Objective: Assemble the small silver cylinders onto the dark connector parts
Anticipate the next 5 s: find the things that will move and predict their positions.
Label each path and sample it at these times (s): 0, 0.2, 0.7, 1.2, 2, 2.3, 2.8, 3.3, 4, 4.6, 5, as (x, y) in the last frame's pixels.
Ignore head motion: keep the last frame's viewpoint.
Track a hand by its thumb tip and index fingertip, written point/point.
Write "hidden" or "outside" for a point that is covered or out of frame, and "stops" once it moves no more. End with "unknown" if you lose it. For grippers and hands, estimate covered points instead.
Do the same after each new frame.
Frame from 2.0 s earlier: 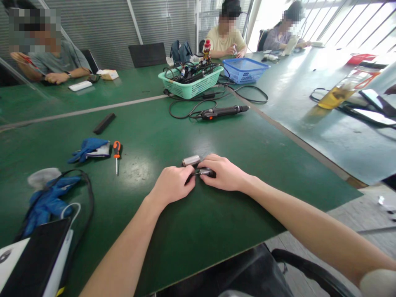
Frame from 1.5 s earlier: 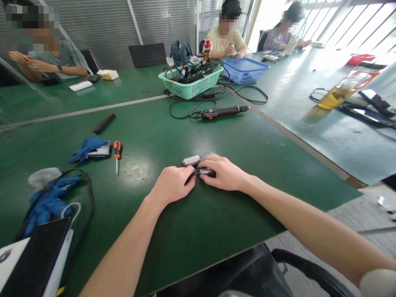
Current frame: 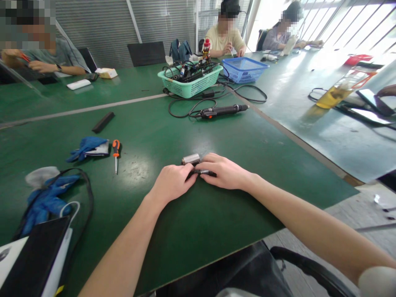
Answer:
small silver cylinder with dark markings: (205, 172) hidden hidden hidden (259, 140) (260, 139) stops
small silver cylinder: (191, 159) (191, 159) (191, 159) (191, 159) (191, 159) (191, 159) (189, 160) (193, 162) (198, 167) stops
dark connector part: (190, 174) (191, 173) (190, 174) (190, 174) (190, 174) (191, 174) (188, 176) (183, 167) (188, 169) stops
left hand: (195, 175)/(190, 173) (196, 176)/(191, 174) (195, 176)/(190, 174) (194, 175)/(190, 175) (193, 175)/(190, 175) (193, 176)/(191, 176) (192, 175)/(189, 176) (186, 165)/(185, 162) (193, 171)/(189, 168) (191, 172)/(188, 171) (191, 171)/(189, 169)
right hand: (204, 176)/(194, 172) (207, 177)/(197, 175) (243, 149)/(235, 146) (256, 143)/(250, 139) (254, 143)/(252, 133) (239, 144)/(234, 137) (192, 162)/(188, 158) (194, 167)/(191, 161) (196, 174)/(192, 165) stops

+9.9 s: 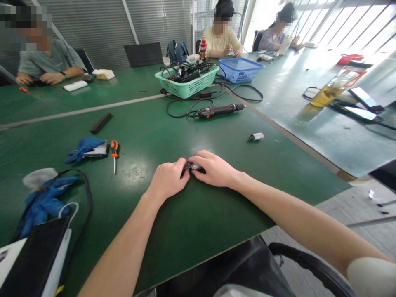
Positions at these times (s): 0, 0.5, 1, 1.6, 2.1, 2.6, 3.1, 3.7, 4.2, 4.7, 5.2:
small silver cylinder with dark markings: (257, 136) (257, 136) (257, 136) (257, 136) (257, 136) hidden hidden (187, 158) (193, 156) (200, 160) (201, 164)
small silver cylinder: (196, 166) (196, 166) (196, 166) (204, 144) (245, 125) hidden hidden (189, 152) (192, 151) stops
left hand: (187, 170)/(184, 169) (187, 170)/(184, 170) (188, 170)/(185, 171) (192, 171)/(183, 174) (189, 170)/(183, 173) (188, 170)/(184, 173) (174, 166)/(174, 165) (178, 165)/(178, 162) (181, 167)/(188, 152) stops
right hand: (195, 171)/(188, 164) (195, 171)/(189, 165) (195, 171)/(188, 165) (209, 148)/(199, 149) (245, 129)/(240, 129) (225, 142)/(220, 140) (181, 164)/(176, 160) (196, 162)/(191, 155) (195, 163)/(190, 155) (202, 169)/(199, 166) (198, 174)/(195, 165)

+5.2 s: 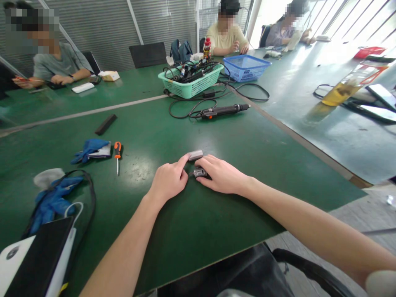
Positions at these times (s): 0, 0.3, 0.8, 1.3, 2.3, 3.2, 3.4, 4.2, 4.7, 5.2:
left hand: (182, 171)/(189, 154) (183, 171)/(188, 155) (189, 177)/(189, 174) (191, 177)/(188, 178) stops

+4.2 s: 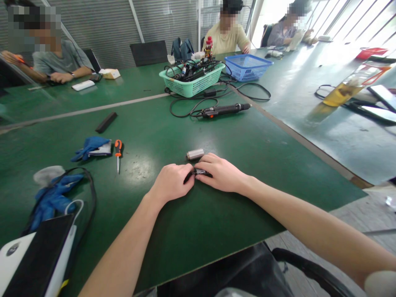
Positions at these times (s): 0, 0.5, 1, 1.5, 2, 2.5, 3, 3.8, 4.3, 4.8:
small silver cylinder with dark markings: (201, 172) (201, 173) (203, 174) (204, 174) (201, 174) (203, 174) (201, 175) (241, 149) (264, 135) (264, 135)
right hand: (198, 177)/(195, 172) (199, 177)/(195, 173) (201, 177)/(196, 173) (202, 177)/(196, 172) (201, 177)/(194, 173) (202, 177)/(194, 173) (202, 178)/(194, 174) (259, 142)/(254, 140) (255, 136)/(251, 124) (190, 163)/(186, 154)

